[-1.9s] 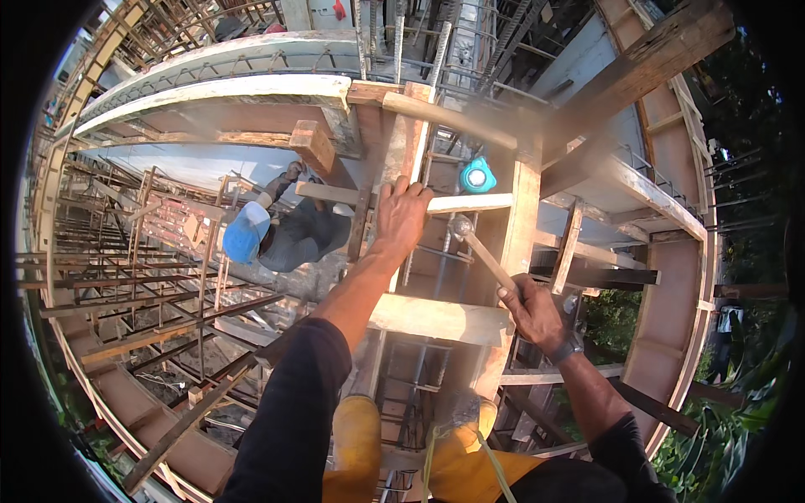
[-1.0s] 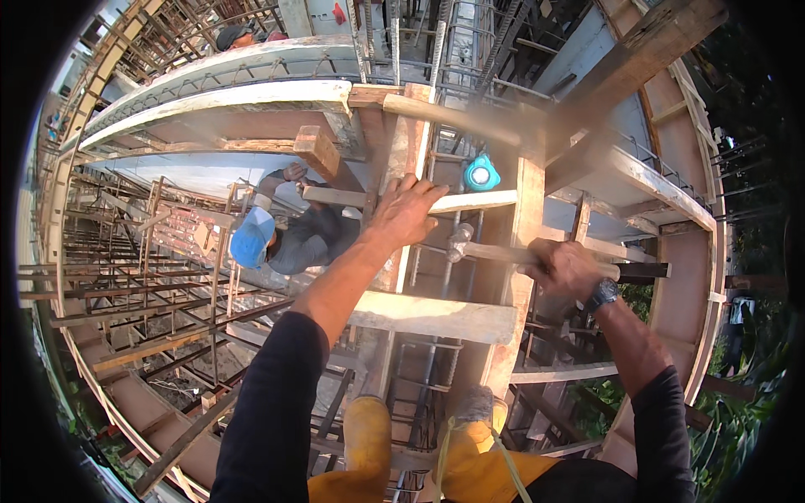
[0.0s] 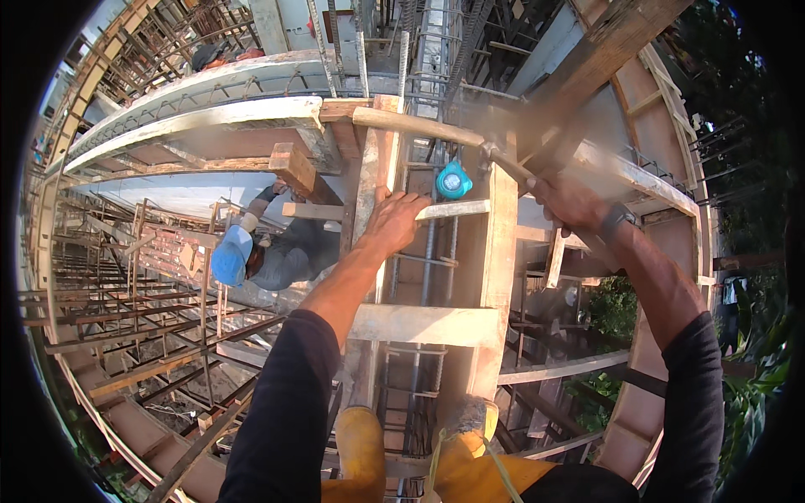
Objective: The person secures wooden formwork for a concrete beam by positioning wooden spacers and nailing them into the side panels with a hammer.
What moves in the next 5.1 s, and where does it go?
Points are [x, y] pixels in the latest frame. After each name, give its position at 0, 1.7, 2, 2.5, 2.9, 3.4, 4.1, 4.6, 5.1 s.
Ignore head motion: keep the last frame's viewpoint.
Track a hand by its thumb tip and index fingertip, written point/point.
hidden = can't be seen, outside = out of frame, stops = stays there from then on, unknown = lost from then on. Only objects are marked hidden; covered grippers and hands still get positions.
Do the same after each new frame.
ball-peen hammer with wooden handle: [525, 177] [506, 213] [479, 221] [455, 220] [460, 211] [457, 218] [490, 265] [508, 263] [578, 315]
short narrow wooden spacer: [452, 209] [450, 228] [434, 224] [421, 225] [426, 227] [430, 230] [443, 233] stops
wide pale wooden plank: [421, 324] [421, 324] [421, 324] [421, 324] [421, 324] [421, 324] [421, 324] [421, 324] [451, 197]
left hand: [413, 221]/[427, 202] [405, 228]/[418, 208] [400, 239]/[384, 195] [393, 248]/[394, 207] [395, 252]/[391, 213] [396, 250]/[390, 217] [390, 225]/[362, 216] [413, 253]/[370, 212] [448, 228]/[461, 170]
right hand: [528, 187]/[543, 209] [508, 231]/[526, 244] [483, 258]/[499, 260] [453, 222]/[467, 240] [455, 226]/[469, 245] [459, 247]/[475, 254] [496, 296]/[508, 292] [514, 297]/[524, 296] [567, 335]/[564, 341]

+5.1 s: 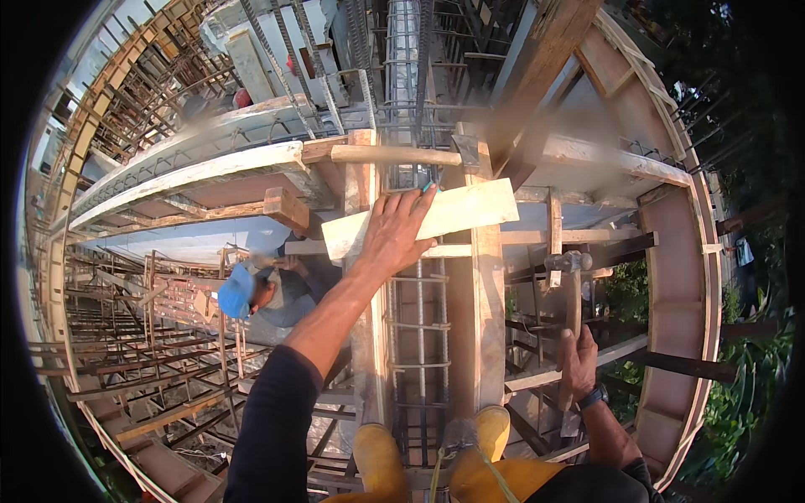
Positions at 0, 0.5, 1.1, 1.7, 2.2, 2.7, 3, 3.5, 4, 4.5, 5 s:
ball-peen hammer with wooden handle: [572, 308] [561, 327] [565, 344] [560, 339] [568, 358] [579, 377] [578, 373] [572, 385] [573, 349] [555, 336] [565, 361]
turquoise tape measure: [429, 186] [429, 186] [423, 194] [378, 143] [462, 116] [397, 127] [402, 132] [402, 143] [407, 138] [403, 131] [401, 125]
left hand: [430, 246]/[431, 190] [434, 220]/[428, 187] [425, 186]/[403, 182] [374, 144]/[371, 140] [460, 113]/[450, 107] [396, 124]/[388, 122] [405, 129]/[393, 124] [401, 138]/[388, 140] [418, 194]/[410, 179] [404, 141]/[393, 133] [408, 136]/[383, 113]
right hand: [564, 330]/[563, 336] [556, 347]/[558, 354] [562, 366]/[561, 372] [560, 363]/[560, 368] [564, 382]/[569, 389] [573, 396]/[573, 402] [571, 396]/[576, 403] [568, 405]/[571, 402] [569, 370]/[573, 378] [553, 359]/[557, 366] [561, 383]/[563, 391]

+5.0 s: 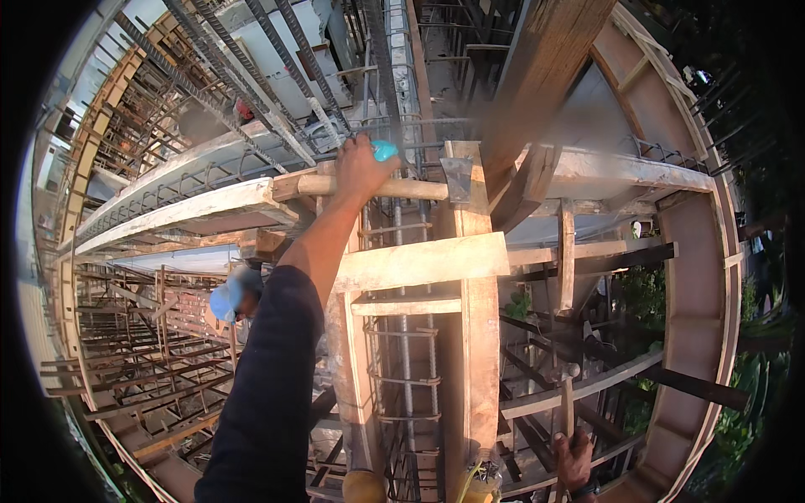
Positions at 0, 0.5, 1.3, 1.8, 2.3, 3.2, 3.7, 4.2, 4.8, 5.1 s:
ball-peen hammer with wooden handle: [567, 410] [560, 390] [565, 400] [558, 378] [543, 375] [540, 390] [541, 390] [542, 389] [517, 401] [482, 424]
turquoise tape measure: [382, 151] [396, 158] [413, 177] stops
hatchet with wooden handle: [387, 187] [387, 187] [390, 211] stops
left hand: [393, 162]/[364, 135] [405, 169]/[381, 146] [415, 187]/[399, 160] [423, 292]/[406, 238] [426, 289]/[410, 237] [425, 285]/[411, 232] [416, 285]/[405, 236] outside [479, 493]/[480, 480] [469, 501]/[465, 491]
right hand: [559, 434]/[562, 440] [555, 418]/[563, 419] [558, 428]/[565, 432] [552, 405]/[555, 412] [537, 405]/[542, 407] [536, 417]/[542, 419] [538, 418]/[543, 416] [538, 417]/[544, 420] [511, 432]/[527, 426] [488, 449]/[501, 434]

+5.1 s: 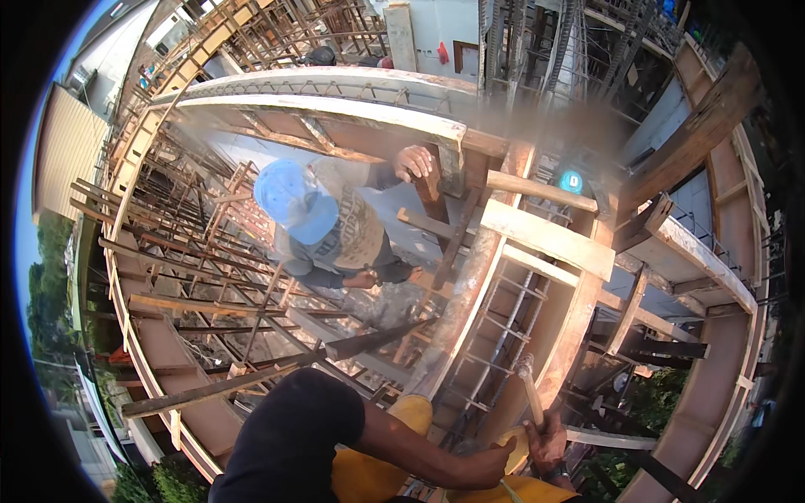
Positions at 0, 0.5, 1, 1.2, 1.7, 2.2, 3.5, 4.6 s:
left hand: [485, 471]/[485, 461] [479, 479]/[479, 472] [478, 481]/[477, 478] [468, 479]/[467, 477] [467, 472]/[468, 467] [469, 478]/[471, 477] outside/[576, 494] [557, 389]/[568, 394]

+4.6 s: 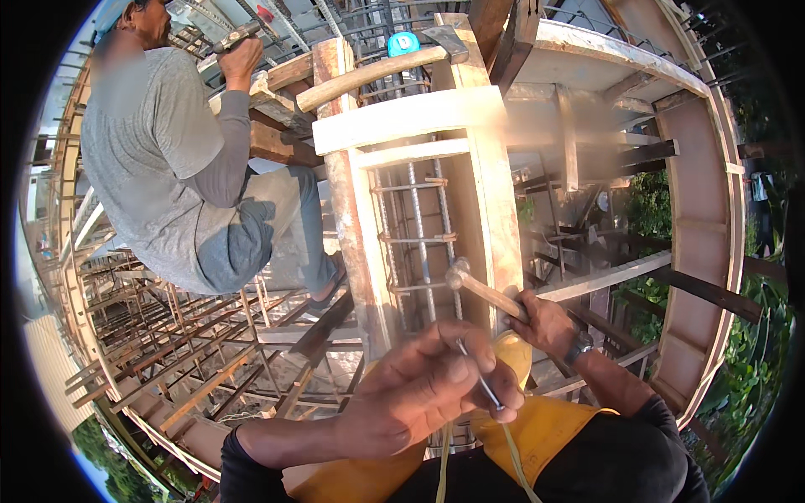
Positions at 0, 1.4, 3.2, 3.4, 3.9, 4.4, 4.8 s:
ball-peen hammer with wooden handle: [491, 297] [491, 301] [457, 186] [429, 153] [389, 139] [362, 130] [381, 130]
left hand: [455, 349]/[484, 341] [417, 137]/[396, 100] [323, 149]/[320, 145] [318, 145]/[315, 144] [330, 139]/[331, 137] [336, 139]/[332, 138] [329, 143]/[322, 136]
right hand: [513, 323]/[521, 302] [510, 326]/[518, 304] [470, 227]/[485, 207] [442, 195]/[458, 176] [404, 177]/[428, 165] [385, 167]/[406, 154] [404, 169]/[423, 158]

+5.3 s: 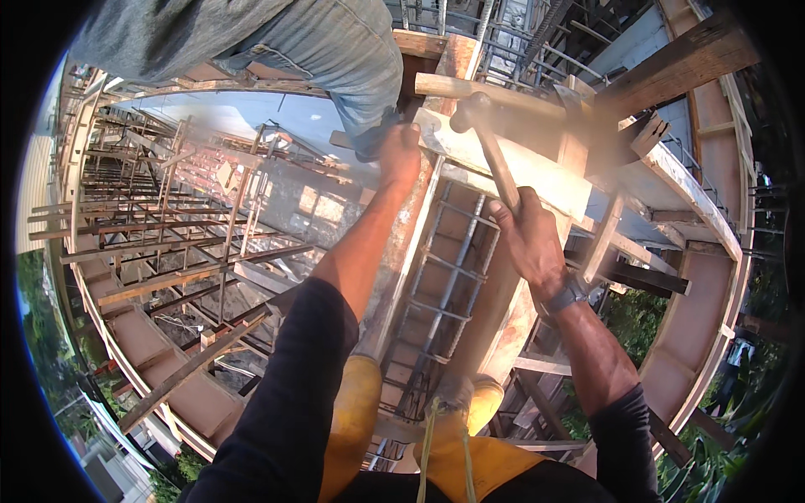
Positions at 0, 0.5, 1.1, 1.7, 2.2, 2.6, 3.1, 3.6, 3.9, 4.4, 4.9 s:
ball-peen hammer with wooden handle: [496, 161] [475, 148] [490, 127] [487, 132] [502, 122] [500, 118] [526, 96] [478, 146] [515, 111] [465, 153] [588, 229]
left hand: [413, 124]/[415, 130] [416, 127]/[415, 134] [418, 126]/[416, 135] [420, 126]/[415, 135] [416, 128]/[414, 138] [415, 128]/[413, 135] [407, 131]/[409, 136] [409, 129]/[416, 133] [406, 133]/[412, 137] [405, 131]/[405, 129] outside
right hand: [496, 202]/[516, 208] [479, 196]/[499, 190] [484, 177]/[502, 176] [493, 143]/[510, 149] [495, 150]/[512, 156] [502, 154]/[519, 158] [501, 151]/[515, 158] [487, 176]/[504, 178] [490, 160]/[507, 163] [479, 186]/[497, 193] [583, 259]/[587, 268]

